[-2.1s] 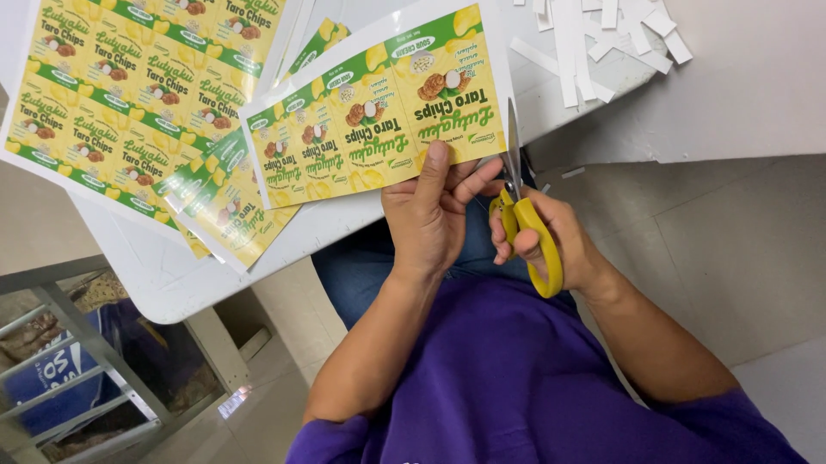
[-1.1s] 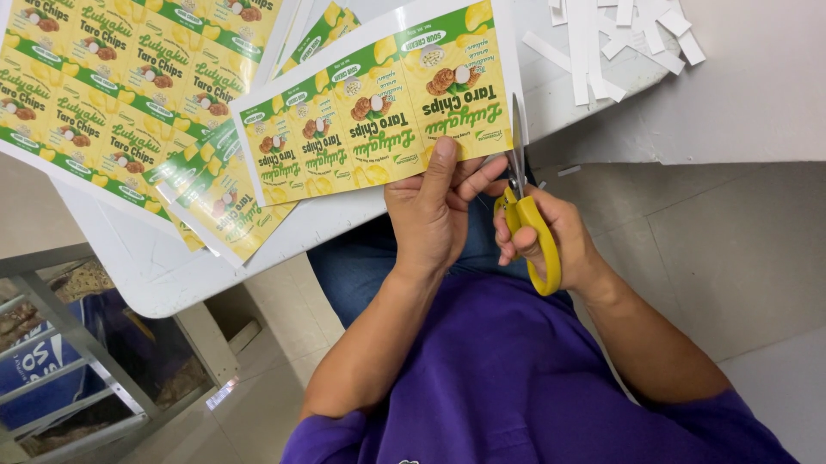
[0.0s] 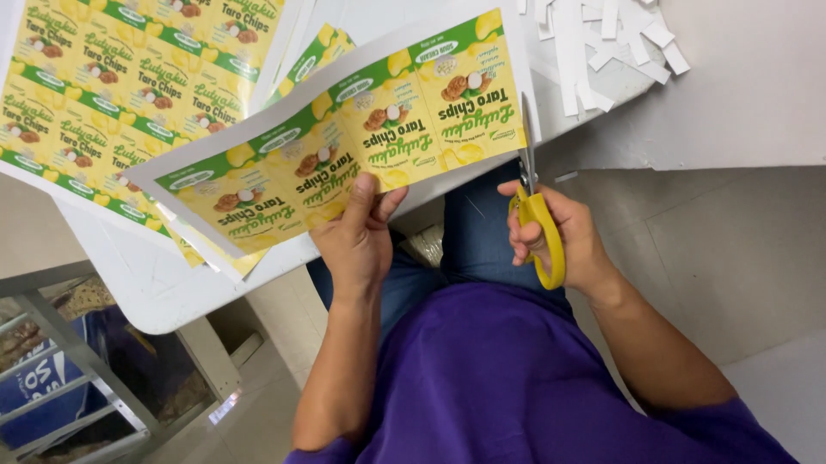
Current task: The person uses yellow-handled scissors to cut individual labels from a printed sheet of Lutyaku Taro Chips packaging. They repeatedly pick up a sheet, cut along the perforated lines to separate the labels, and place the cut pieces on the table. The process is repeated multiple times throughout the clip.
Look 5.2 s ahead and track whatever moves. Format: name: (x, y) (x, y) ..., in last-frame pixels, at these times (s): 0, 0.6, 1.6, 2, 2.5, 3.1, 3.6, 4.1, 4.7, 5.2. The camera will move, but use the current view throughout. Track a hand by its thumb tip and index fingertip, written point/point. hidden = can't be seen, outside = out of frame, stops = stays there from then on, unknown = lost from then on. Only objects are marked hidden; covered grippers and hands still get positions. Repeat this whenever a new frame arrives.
yellow-handled scissors: (532, 196) (528, 197) (529, 196) (531, 195) (532, 194) (542, 194) (544, 193) (548, 188) (545, 180) (550, 172)
strip of four taro chips labels: (351, 139) (338, 139) (346, 145) (351, 150) (354, 149) (361, 158) (363, 157) (367, 160) (365, 155) (370, 152)
left hand: (361, 176)/(344, 162) (351, 177)/(335, 164) (356, 178)/(339, 167) (362, 181)/(345, 167) (362, 180)/(346, 166) (371, 187)/(355, 172) (372, 186)/(357, 173) (377, 193)/(357, 175) (375, 187)/(356, 169) (378, 186)/(363, 171)
right hand: (520, 233)/(500, 193) (517, 235)/(497, 193) (514, 238)/(495, 196) (517, 230)/(505, 218) (512, 230)/(505, 211) (523, 222)/(509, 215) (523, 221)/(515, 212) (532, 218)/(514, 213) (521, 207)/(518, 204) (551, 198)/(515, 195)

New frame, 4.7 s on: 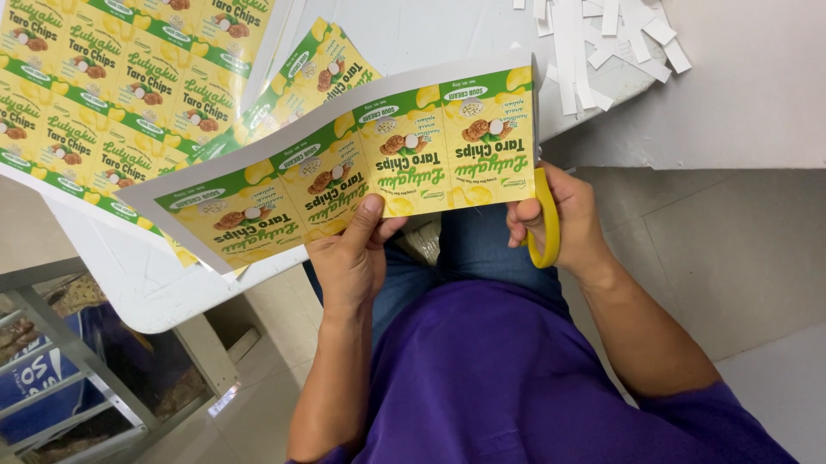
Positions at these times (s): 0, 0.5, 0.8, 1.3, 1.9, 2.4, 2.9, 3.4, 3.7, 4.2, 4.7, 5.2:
yellow-handled scissors: (542, 183) (547, 175) (554, 169) (566, 140) (577, 111) (527, 187) (506, 217) stops
strip of four taro chips labels: (359, 159) (364, 155) (367, 152) (377, 136) (379, 129) (344, 68) (368, 62) (378, 70) stops
left hand: (370, 191)/(351, 173) (373, 190)/(358, 174) (372, 185)/(357, 169) (385, 179)/(366, 158) (398, 177)/(373, 150) (330, 136)/(309, 101) (332, 106)/(303, 65) (340, 113)/(312, 72) stops
right hand: (518, 212)/(515, 207) (548, 203)/(511, 198) (559, 203)/(522, 199) (563, 164)/(529, 170) (499, 155)/(521, 117) (536, 228)/(492, 178) (514, 264)/(473, 213) stops

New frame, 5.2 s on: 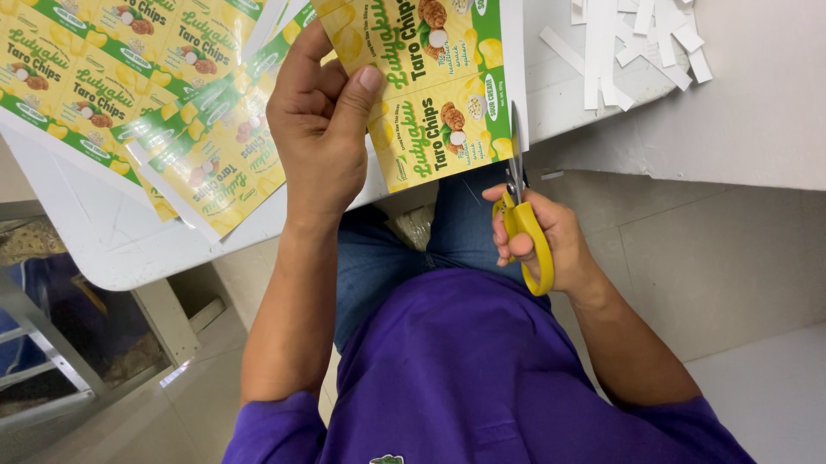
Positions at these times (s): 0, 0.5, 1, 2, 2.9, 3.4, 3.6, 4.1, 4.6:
yellow-handled scissors: (519, 201) (520, 200) (523, 201) (526, 203) (537, 213) stops
strip of four taro chips labels: (421, 28) (420, 27) (422, 25) (429, 31) (443, 47) (445, 48) (447, 48) (452, 70) (445, 80)
left hand: (373, 70)/(350, 17) (374, 69)/(351, 16) (377, 71)/(356, 16) (395, 94)/(369, 29) (411, 115)/(393, 57) (410, 115)/(394, 57) (419, 124)/(399, 64) (425, 87)/(400, 22) (419, 96)/(392, 21)
right hand: (519, 251)/(484, 200) (508, 249)/(487, 201) (520, 252)/(488, 203) (509, 247)/(491, 200) (530, 250)/(502, 221) (518, 243)/(503, 219) (520, 255)/(511, 232) (527, 249)/(509, 229) (497, 257)/(498, 220)

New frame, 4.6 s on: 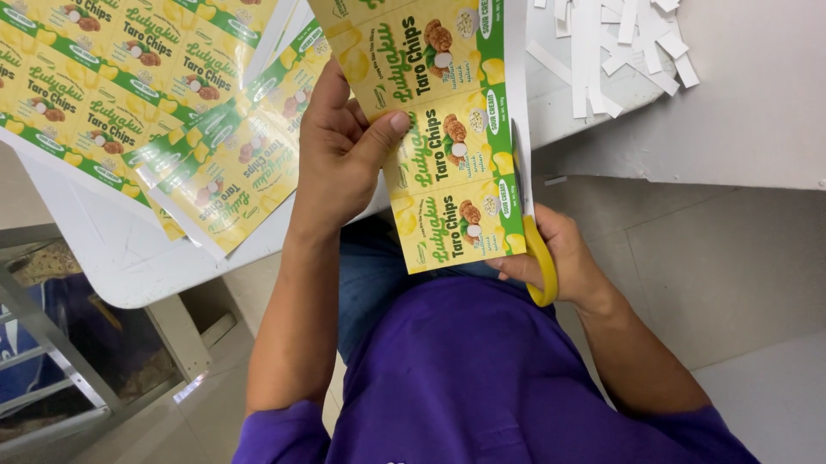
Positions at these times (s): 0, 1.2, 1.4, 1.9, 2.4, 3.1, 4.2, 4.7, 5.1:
yellow-handled scissors: (532, 227) (534, 230) (533, 230) (541, 242) (541, 243) (538, 242) (558, 247) (529, 238) (532, 237)
strip of four taro chips labels: (430, 98) (435, 103) (435, 104) (446, 135) (446, 135) (442, 135) (350, 102) (405, 140) (437, 166)
left hand: (405, 114)/(377, 45) (410, 120)/(385, 54) (410, 120)/(385, 53) (423, 149)/(409, 87) (423, 148)/(409, 83) (421, 150)/(405, 83) (339, 120)/(295, 67) (386, 152)/(350, 84) (421, 179)/(402, 112)
right hand: (493, 265)/(493, 229) (499, 256)/(498, 233) (501, 260)/(498, 232) (493, 253)/(493, 215) (491, 254)/(496, 220) (489, 268)/(488, 221) (547, 306)/(540, 230) (539, 269)/(495, 187) (496, 249)/(492, 196)

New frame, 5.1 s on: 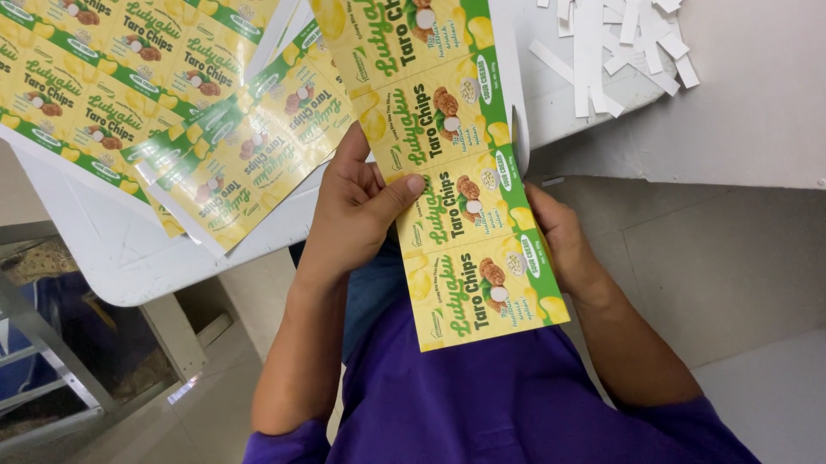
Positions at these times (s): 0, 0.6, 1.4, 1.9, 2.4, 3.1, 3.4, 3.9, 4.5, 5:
strip of four taro chips labels: (443, 162) (447, 163) (447, 163) (447, 168) (448, 191) (447, 194) (447, 194) (446, 193) (448, 197) (458, 217)
left hand: (427, 176)/(407, 108) (429, 174)/(415, 108) (428, 174)/(415, 106) (429, 175)/(420, 135) (438, 144)/(428, 127) (434, 145)/(423, 129) (433, 148)/(424, 130) (435, 145)/(424, 130) (437, 147)/(428, 134) (449, 170)/(439, 154)
right hand: (498, 248)/(494, 194) (493, 248)/(494, 209) (491, 247)/(493, 210) (494, 253)/(495, 212) (489, 262)/(489, 222) stops

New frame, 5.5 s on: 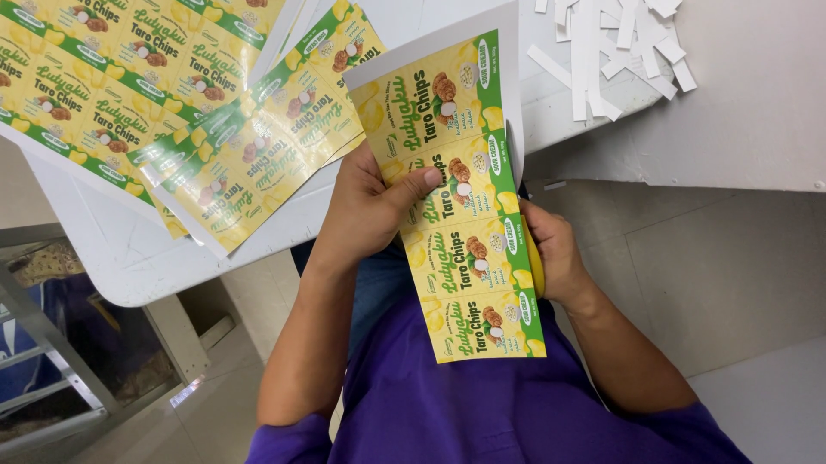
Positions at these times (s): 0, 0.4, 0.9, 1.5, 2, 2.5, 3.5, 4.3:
strip of four taro chips labels: (456, 218) (455, 217) (456, 221) (463, 234) (463, 233) (467, 239) (467, 238) (470, 249)
left hand: (448, 171)/(437, 153) (446, 172)/(435, 154) (451, 173)/(441, 153) (462, 188)/(450, 163) (460, 187)/(448, 162) (464, 196)/(455, 169) (467, 196)/(455, 169) (469, 203)/(461, 177)
right hand: (484, 258)/(488, 216) (485, 253)/(489, 211) (488, 257)/(492, 213) (486, 250)/(491, 213) (485, 247)/(491, 213) (487, 252)/(490, 211) (485, 241)/(487, 208) (488, 241)/(494, 204)

